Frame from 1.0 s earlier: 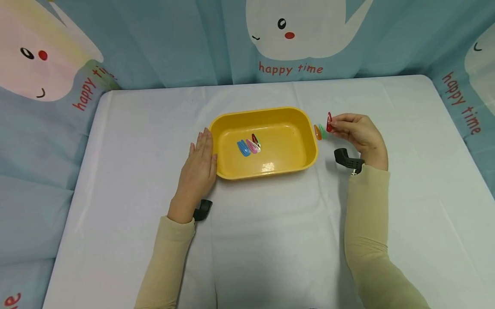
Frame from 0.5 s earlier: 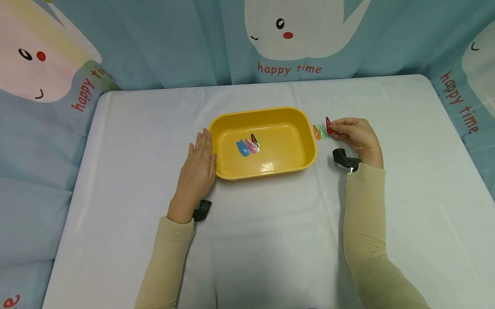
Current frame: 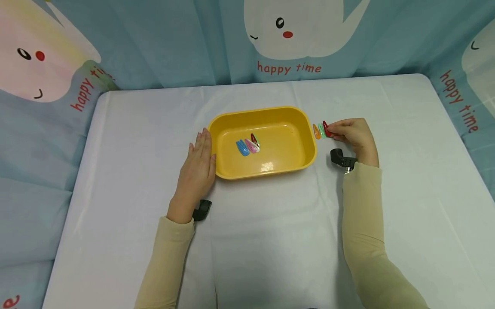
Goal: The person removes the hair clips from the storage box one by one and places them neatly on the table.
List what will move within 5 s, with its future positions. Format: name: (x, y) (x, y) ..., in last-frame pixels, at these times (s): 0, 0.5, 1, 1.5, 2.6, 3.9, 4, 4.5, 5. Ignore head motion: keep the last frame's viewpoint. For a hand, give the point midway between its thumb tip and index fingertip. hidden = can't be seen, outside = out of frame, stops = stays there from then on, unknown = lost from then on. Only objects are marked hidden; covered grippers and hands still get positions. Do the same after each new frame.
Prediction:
right hand: (324, 128) (323, 128) (322, 129) (323, 129) (326, 127) (326, 122) (326, 122) (323, 116) (301, 119)

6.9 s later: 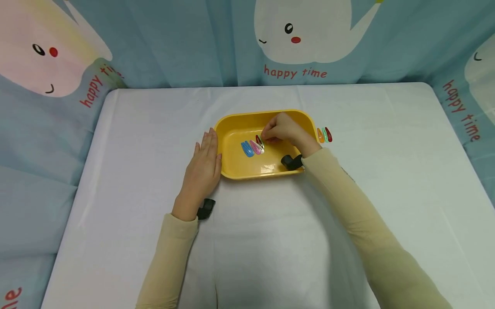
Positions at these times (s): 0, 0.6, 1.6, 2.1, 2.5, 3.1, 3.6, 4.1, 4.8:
green hair clip: (261, 142) (260, 142) (261, 142) (263, 142) (264, 142) (262, 139) (263, 132) (281, 129) (300, 128)
right hand: (258, 137) (255, 142) (256, 142) (256, 141) (258, 139) (258, 136) (259, 130) (279, 128) (298, 125)

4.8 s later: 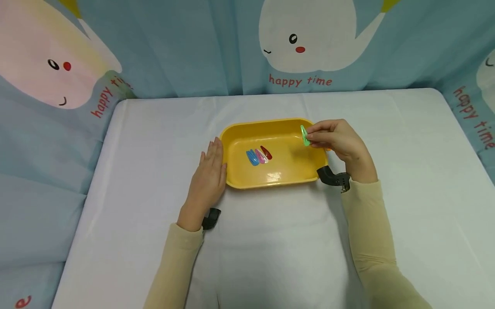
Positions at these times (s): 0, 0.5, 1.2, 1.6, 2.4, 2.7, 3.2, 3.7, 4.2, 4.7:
green hair clip: (305, 136) (316, 133) (323, 132) (329, 131) (341, 135) (341, 138) (340, 141) stops
right hand: (303, 133) (313, 130) (322, 130) (328, 130) (339, 135) (340, 137) stops

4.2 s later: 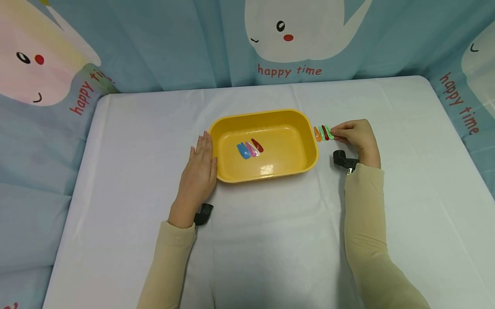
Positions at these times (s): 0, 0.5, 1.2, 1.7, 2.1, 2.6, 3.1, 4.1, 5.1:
right hand: (328, 131) (329, 131) (328, 130) (330, 130) (331, 129) (331, 127) (332, 126) (331, 124) (312, 118)

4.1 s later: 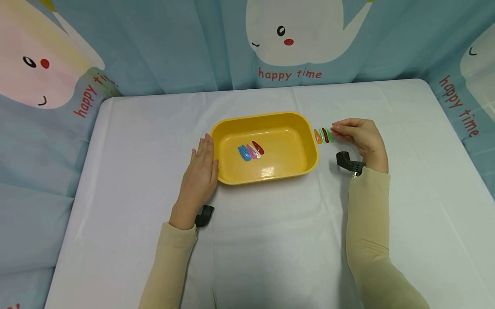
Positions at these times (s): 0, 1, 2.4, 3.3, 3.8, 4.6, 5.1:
right hand: (331, 126) (312, 120) (257, 127) (256, 142) (256, 147) stops

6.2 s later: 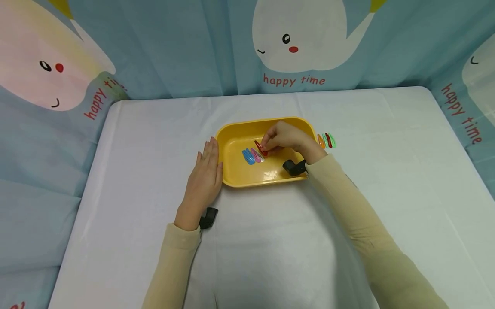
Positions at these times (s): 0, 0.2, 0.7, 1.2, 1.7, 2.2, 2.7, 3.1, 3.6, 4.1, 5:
red hair clip: (261, 148) (261, 147) (266, 143) (269, 143) (274, 142) (285, 140) (293, 137) (302, 133) (312, 129) (326, 125) (341, 126)
right hand: (258, 148) (258, 146) (262, 143) (268, 143) (272, 144) (283, 141) (292, 138) (300, 133) (311, 130) (325, 126) (339, 126)

